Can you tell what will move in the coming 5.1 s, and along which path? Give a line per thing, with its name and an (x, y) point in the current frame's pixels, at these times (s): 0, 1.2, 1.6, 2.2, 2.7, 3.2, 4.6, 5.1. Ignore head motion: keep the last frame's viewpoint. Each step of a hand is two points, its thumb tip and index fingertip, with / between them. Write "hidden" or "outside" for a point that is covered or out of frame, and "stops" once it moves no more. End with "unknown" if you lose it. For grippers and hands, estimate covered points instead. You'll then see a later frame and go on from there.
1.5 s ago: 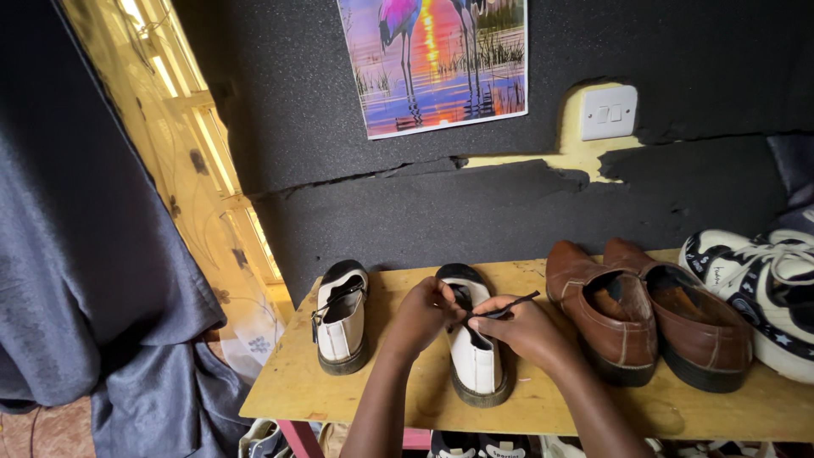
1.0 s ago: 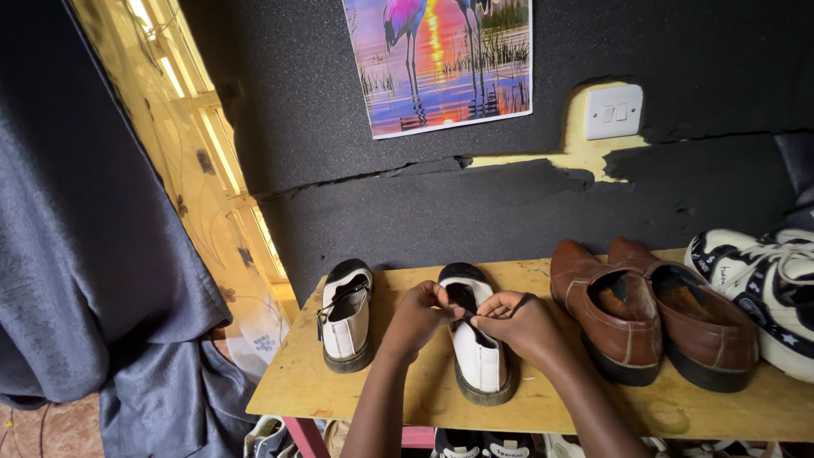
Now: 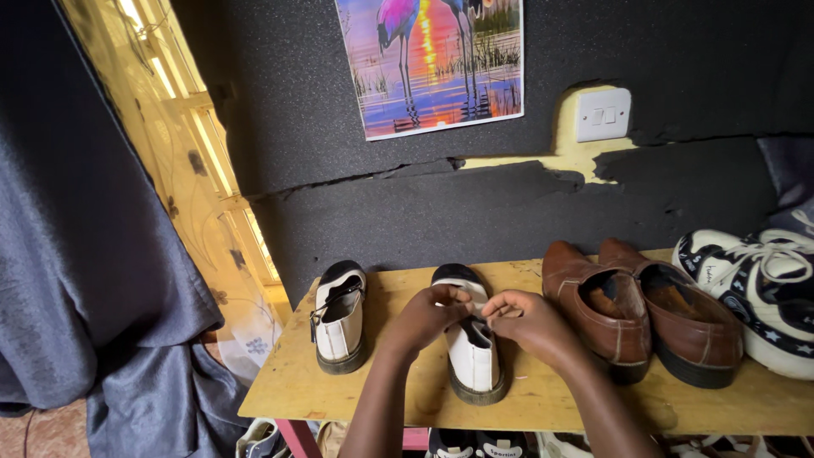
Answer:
left hand: (466, 309)/(466, 304) (429, 280)/(433, 285) (441, 270)/(445, 261) (439, 283)/(450, 279) (448, 321)/(448, 311) (446, 304)/(443, 308) (446, 287)/(450, 282) (453, 277)/(457, 274)
right hand: (490, 325)/(482, 317) (492, 321)/(490, 316) (446, 310)/(453, 308) (449, 305)/(455, 303) (454, 299)/(460, 299) (458, 302)/(458, 294) (455, 287)/(457, 293) (459, 289)/(455, 286)

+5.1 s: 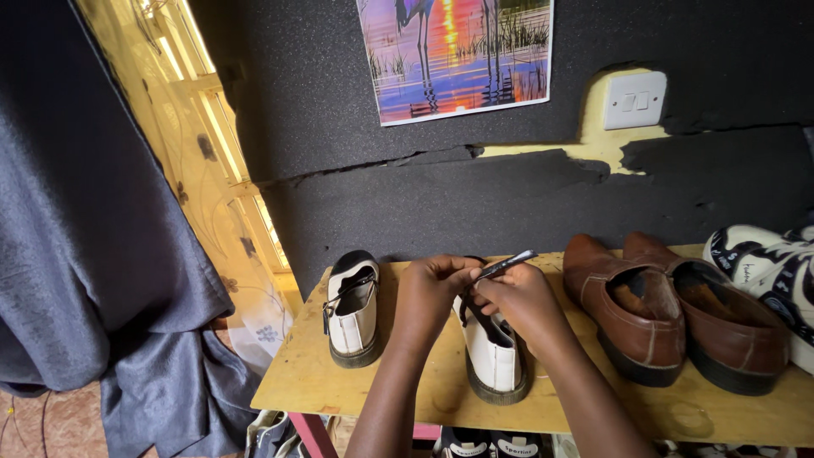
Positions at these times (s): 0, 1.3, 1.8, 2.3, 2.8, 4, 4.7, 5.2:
left hand: (474, 269)/(478, 266) (472, 269)/(471, 271) (492, 262)/(491, 253) (481, 250)/(488, 251) (486, 294)/(490, 296) (491, 309)/(490, 320) (502, 314)/(501, 318) (502, 315)/(497, 319)
right hand: (478, 282)/(473, 278) (489, 270)/(483, 272) (489, 273)/(482, 273) (504, 306)/(507, 298) (507, 328)/(507, 323) (518, 322)/(513, 309) stops

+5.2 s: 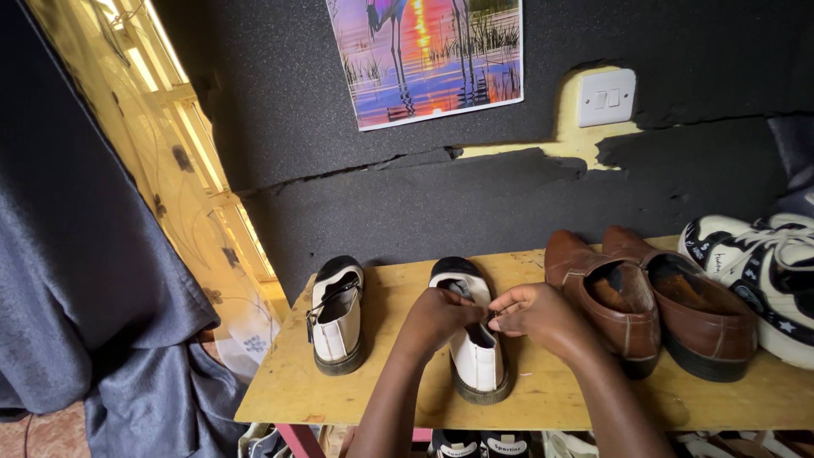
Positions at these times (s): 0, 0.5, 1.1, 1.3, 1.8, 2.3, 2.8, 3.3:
left hand: (481, 313)/(478, 317) (486, 316)/(477, 320) (479, 314)/(480, 316) (478, 314)/(481, 315) (480, 313)/(481, 316) (481, 311)/(479, 312) (482, 314)/(479, 308) (487, 315)/(487, 304)
right hand: (496, 324)/(493, 311) (495, 323)/(489, 311) (492, 323)/(489, 313) (491, 322)/(487, 311) (489, 320)/(485, 308) (492, 315)/(485, 306) (493, 310)/(497, 299) (493, 304)/(507, 297)

